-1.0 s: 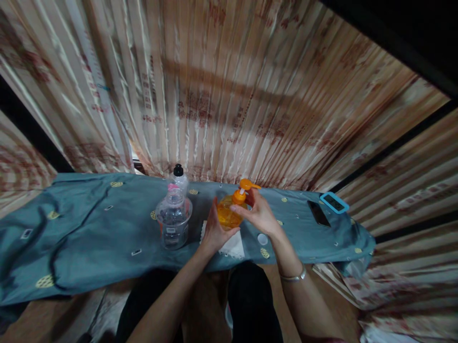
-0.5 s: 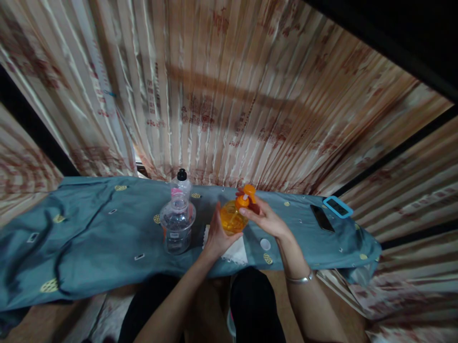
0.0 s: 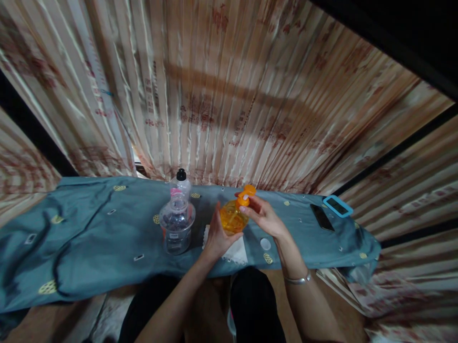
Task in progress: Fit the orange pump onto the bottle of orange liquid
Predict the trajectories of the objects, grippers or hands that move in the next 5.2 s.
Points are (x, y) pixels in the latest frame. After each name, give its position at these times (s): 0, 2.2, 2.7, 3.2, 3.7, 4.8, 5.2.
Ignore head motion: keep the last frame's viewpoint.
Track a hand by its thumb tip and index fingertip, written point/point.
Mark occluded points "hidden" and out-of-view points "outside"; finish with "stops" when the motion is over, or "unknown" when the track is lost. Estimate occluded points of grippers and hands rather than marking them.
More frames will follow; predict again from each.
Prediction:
orange pump: (247, 194) (238, 190) (236, 189) (240, 190) (243, 192) (243, 186) (247, 189)
white tissue: (235, 251) (237, 251) (250, 215) (241, 235) (234, 259) (251, 223) (265, 211)
right hand: (237, 208)/(236, 199) (237, 230)/(240, 235) (241, 216)/(244, 201) (229, 245)/(247, 223) (230, 242)/(227, 247) (250, 213)/(245, 209) (253, 218)/(254, 203)

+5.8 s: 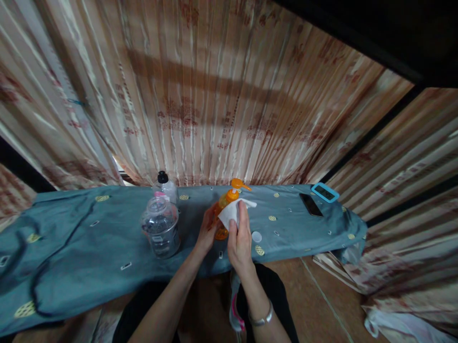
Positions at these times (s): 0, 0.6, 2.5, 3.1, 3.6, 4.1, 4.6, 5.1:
bottle of orange liquid: (224, 215) (225, 213) hidden (210, 203) (218, 205) (234, 196) (243, 184) (244, 187)
orange pump: (237, 188) (236, 186) hidden (212, 173) (224, 174) (242, 170) (252, 160) (256, 165)
white tissue: (233, 212) (234, 208) (227, 228) (221, 244) (226, 242) (226, 242) (220, 236) (219, 238)
right hand: (232, 222)/(242, 204) (225, 212)/(240, 195) (221, 210)/(214, 214) (214, 222)/(212, 222) (209, 235)/(223, 203) (228, 208)/(233, 204) (237, 193)/(242, 190) (237, 205)/(243, 197)

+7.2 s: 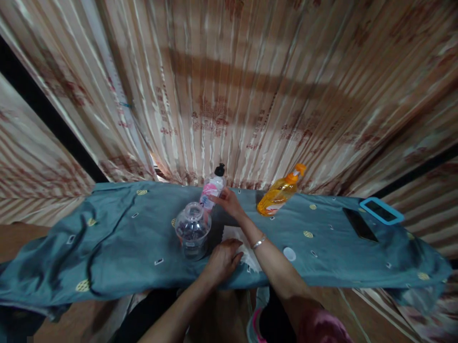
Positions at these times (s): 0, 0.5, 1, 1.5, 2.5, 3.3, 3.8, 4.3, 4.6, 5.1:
white tissue: (241, 246) (258, 256) stops
small clear bottle with pink label: (212, 191) (246, 225) (246, 230) (243, 232) (244, 231) (244, 233) (246, 232) (244, 230) (242, 229) (239, 228)
black bottle cap: (220, 171) (255, 203) (251, 214) (257, 215) (257, 215) (258, 216) (271, 207) (269, 229) (269, 236) hidden
left hand: (240, 254)/(244, 247) (240, 231)/(237, 224) (252, 238)/(237, 216) (250, 240)/(239, 218) (250, 241)/(239, 218) (251, 243)/(240, 218) (252, 243)/(239, 219) (251, 243)/(232, 212) (249, 246)/(230, 212) (207, 272)/(179, 246)
right hand: (209, 192)/(209, 192) (241, 230)/(243, 220) (253, 237)/(256, 211) (247, 220)/(249, 209) (252, 222)/(257, 216) (248, 222)/(254, 214) (268, 211)/(262, 202) (260, 228)/(262, 228) (260, 236)/(262, 233) (265, 229)/(267, 221)

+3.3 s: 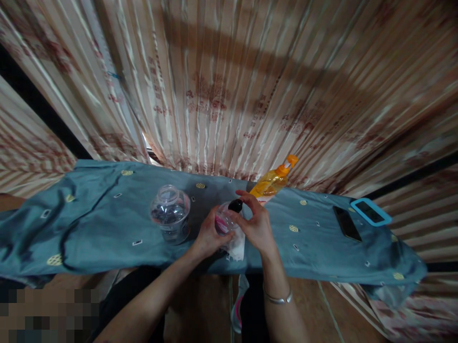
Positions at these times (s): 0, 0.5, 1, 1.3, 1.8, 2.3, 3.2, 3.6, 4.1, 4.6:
small clear bottle with pink label: (226, 222) (228, 221) (226, 219) (224, 218) (222, 217) (222, 217) (222, 215) (223, 214) (231, 213) (230, 216)
black bottle cap: (235, 206) (251, 197) (253, 220) (252, 226) hidden hidden hidden hidden hidden hidden
large clear bottle with orange label: (171, 213) (171, 213) (171, 213) (171, 213) (171, 213) (167, 220) (266, 273) (286, 244) (278, 239) (278, 245)
left hand: (232, 233)/(225, 207) (233, 233)/(223, 208) (233, 233)/(217, 200) (230, 236)/(214, 200) (181, 257)/(153, 229) (182, 231)/(166, 224) (257, 330)/(237, 234) (222, 223)/(215, 193) (233, 225)/(228, 207) (232, 226)/(228, 206)
right hand: (227, 211)/(236, 203) (250, 201)/(246, 192) (245, 219)/(248, 219) (245, 226)/(247, 224) (251, 220)/(253, 213) (252, 220)/(253, 214) (299, 288)/(262, 281) (319, 269)/(296, 254) (306, 258)/(294, 250) (305, 263)/(292, 253)

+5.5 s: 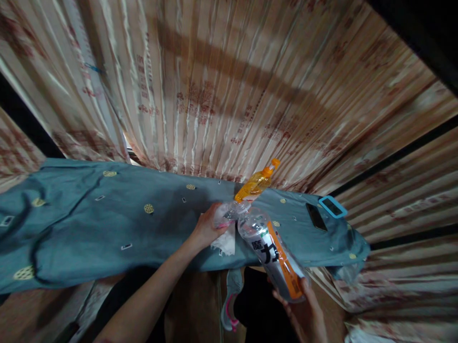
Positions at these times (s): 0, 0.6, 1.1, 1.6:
large clear bottle with orange label: (270, 253) (273, 260) stops
left hand: (227, 226)/(225, 208) (229, 222)/(225, 207) (230, 219)/(226, 198) (232, 219)/(230, 201)
right hand: (300, 278)/(286, 268) (307, 300)/(294, 283) (302, 301)/(290, 283) (303, 305)/(293, 284)

